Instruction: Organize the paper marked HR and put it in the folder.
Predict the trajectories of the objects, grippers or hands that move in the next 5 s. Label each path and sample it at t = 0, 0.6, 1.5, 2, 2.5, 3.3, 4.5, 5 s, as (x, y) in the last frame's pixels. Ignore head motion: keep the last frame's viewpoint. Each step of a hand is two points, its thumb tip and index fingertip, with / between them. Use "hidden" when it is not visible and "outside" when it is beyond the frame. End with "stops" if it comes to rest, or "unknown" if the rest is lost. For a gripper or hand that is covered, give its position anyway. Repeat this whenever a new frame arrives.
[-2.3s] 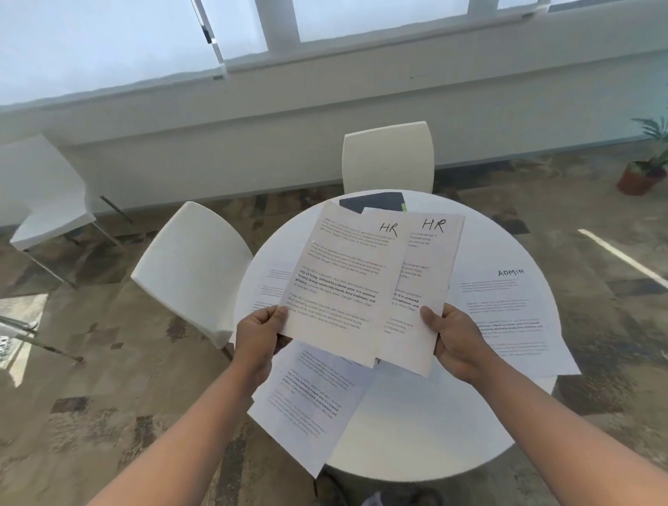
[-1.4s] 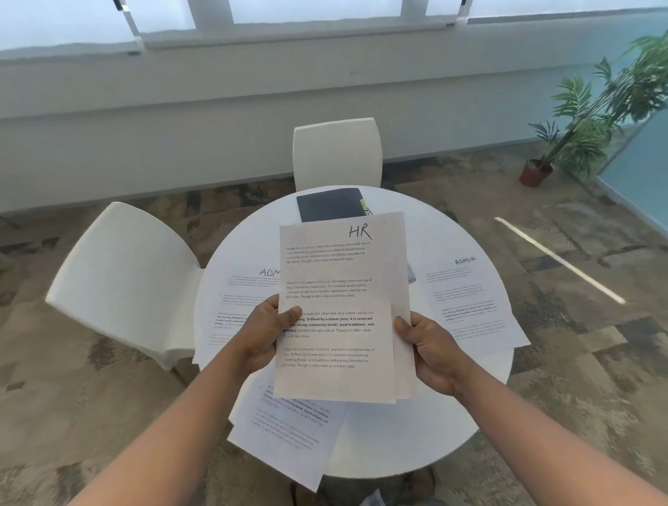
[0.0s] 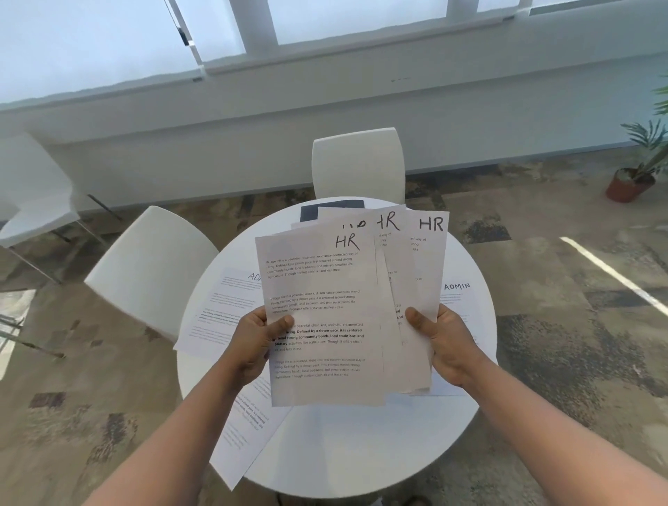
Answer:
stack of papers marked HR: (347, 308) (352, 322) (342, 322) (339, 346) (346, 322) (350, 363) (361, 362) (337, 316)
left hand: (293, 323)/(296, 313) (297, 345)/(297, 327) (287, 342)/(289, 325) (301, 342)/(305, 329) (302, 340)/(302, 323) (302, 378)/(315, 354) (326, 372)/(332, 364) (311, 339)/(309, 322)
right hand: (408, 312)/(402, 304) (408, 325)/(403, 313) (397, 330)/(389, 317) (393, 317)/(371, 326) (392, 348)/(382, 334) (391, 377)/(372, 367) (395, 377)/(383, 364) (409, 363)/(403, 347)

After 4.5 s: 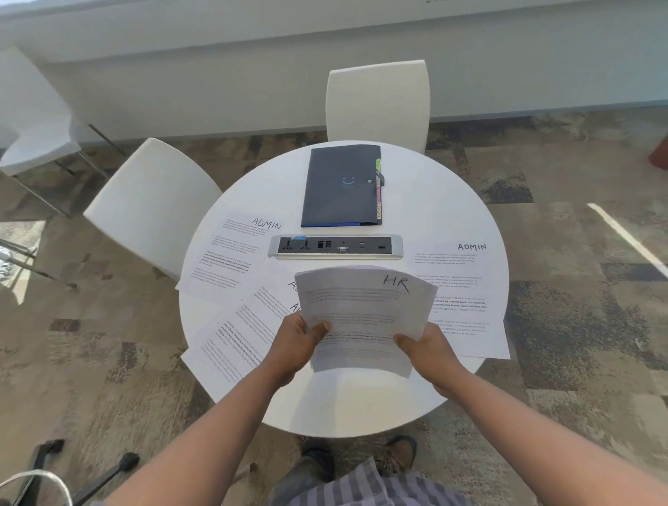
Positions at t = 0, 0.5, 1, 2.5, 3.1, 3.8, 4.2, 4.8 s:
stack of papers marked HR: (364, 316) (342, 267) (372, 280) (364, 335) (359, 338) (360, 253) (320, 233) (316, 253)
left hand: (327, 324)/(333, 316) (314, 290)/(312, 272) (300, 302)/(287, 291) (299, 356)/(304, 357) (295, 352)/(305, 342) (325, 281)/(329, 273) (293, 257)/(299, 244) (283, 255)/(294, 251)
right hand: (398, 334)/(386, 321) (416, 323)/(410, 305) (428, 313)/(421, 297) (420, 359)/(412, 356) (419, 355)/(410, 349) (393, 307)/(394, 288) (356, 288)/(357, 268) (340, 274)/(336, 268)

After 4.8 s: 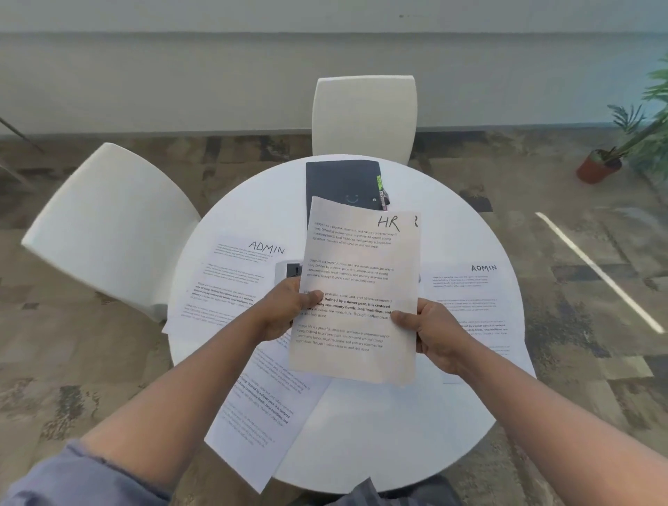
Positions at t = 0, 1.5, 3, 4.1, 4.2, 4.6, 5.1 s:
stack of papers marked HR: (360, 292) (446, 226) (450, 210) (428, 231) (415, 237) (415, 213) (398, 209)
dark expanding folder with blue dividers: (345, 186) (370, 188) (385, 178) (359, 256) (354, 256) (349, 256) (348, 263)
left hand: (321, 296)/(330, 289) (393, 229)/(363, 210) (349, 193)/(352, 197) (333, 273)/(341, 283) (334, 273)/(343, 280) (335, 277)/(344, 283) (338, 281)/(348, 283)
right hand: (393, 315)/(385, 308) (471, 238)/(466, 234) (476, 223)/(472, 220) (470, 239)/(462, 237) (458, 240)/(450, 240) (462, 216)/(451, 219) (442, 204)/(432, 213)

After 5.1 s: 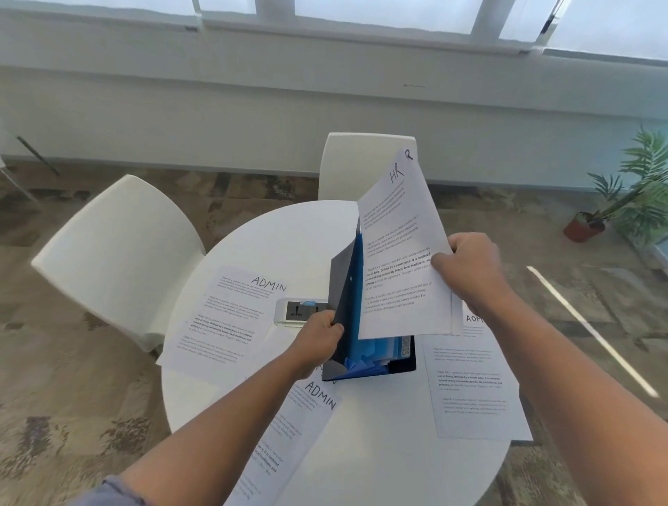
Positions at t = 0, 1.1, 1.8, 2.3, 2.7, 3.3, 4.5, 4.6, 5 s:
stack of papers marked HR: (402, 261) (387, 279) (367, 282) (363, 285) (355, 286) stops
right hand: (443, 260)/(433, 267) (427, 283)/(424, 289) (381, 280)/(389, 279) (372, 295)/(382, 297) (354, 298)/(366, 294) (364, 282)/(374, 282) (355, 301)/(362, 312) stops

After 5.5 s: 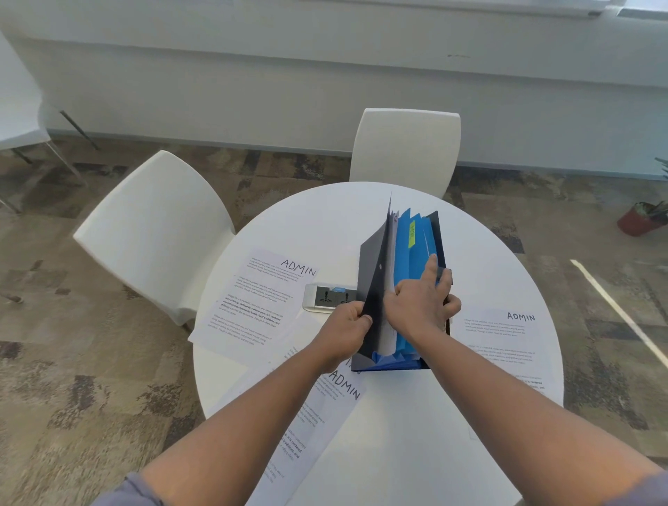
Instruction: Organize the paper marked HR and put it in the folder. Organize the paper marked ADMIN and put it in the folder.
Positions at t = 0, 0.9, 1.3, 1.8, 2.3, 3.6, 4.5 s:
stack of papers marked HR: (389, 282) (410, 288) (427, 293) hidden hidden hidden hidden
dark expanding folder with blue dividers: (397, 289) (405, 291) (409, 292) (414, 295) (410, 278) (385, 233) (385, 233)
left hand: (366, 315)/(379, 317) (391, 315)/(400, 313) (413, 313)/(422, 312) (465, 329)/(465, 325) (373, 310)/(373, 311) (341, 289)/(342, 266) (281, 458)/(280, 430)
right hand: (395, 298)/(392, 305) (443, 285)/(452, 267) (469, 272)/(462, 276) (446, 303)/(446, 302) (450, 279)/(450, 275) (427, 289)/(429, 282) (429, 435)/(427, 429)

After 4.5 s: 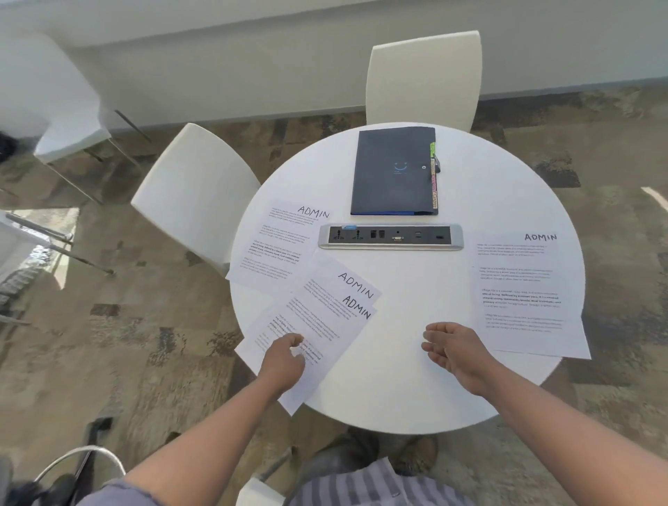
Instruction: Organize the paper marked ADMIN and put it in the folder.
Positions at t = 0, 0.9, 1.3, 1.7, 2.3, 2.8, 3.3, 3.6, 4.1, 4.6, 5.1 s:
paper marked ADMIN in bold letters: (308, 339) (303, 344) (306, 342) (314, 343) (320, 345) (327, 343) (335, 320) (358, 306) (429, 280) (434, 271) (429, 287)
paper marked ADMIN with upside-down print: (313, 313) (318, 322) (324, 323) (330, 326) (335, 329) (343, 323) (340, 299) (333, 278) (316, 237) (348, 264) (354, 283)
left hand: (296, 359)/(297, 341) (249, 334)/(244, 319) (254, 330)/(254, 327) (261, 333)/(261, 326) (275, 323)/(268, 318) (280, 327)/(288, 319) (280, 280)/(293, 282) (289, 262)/(300, 261) (293, 229)/(306, 229) (301, 243)/(308, 243) (307, 273)/(316, 273)
right hand: (424, 339)/(425, 335) (317, 341)/(331, 331) (303, 364)/(326, 341) (319, 371)/(339, 351) (327, 378)/(344, 354) (349, 353)/(375, 350) (362, 329)/(361, 323) (396, 312)/(390, 308) (466, 286)/(459, 279) (438, 272)/(425, 267) (427, 282)/(411, 276)

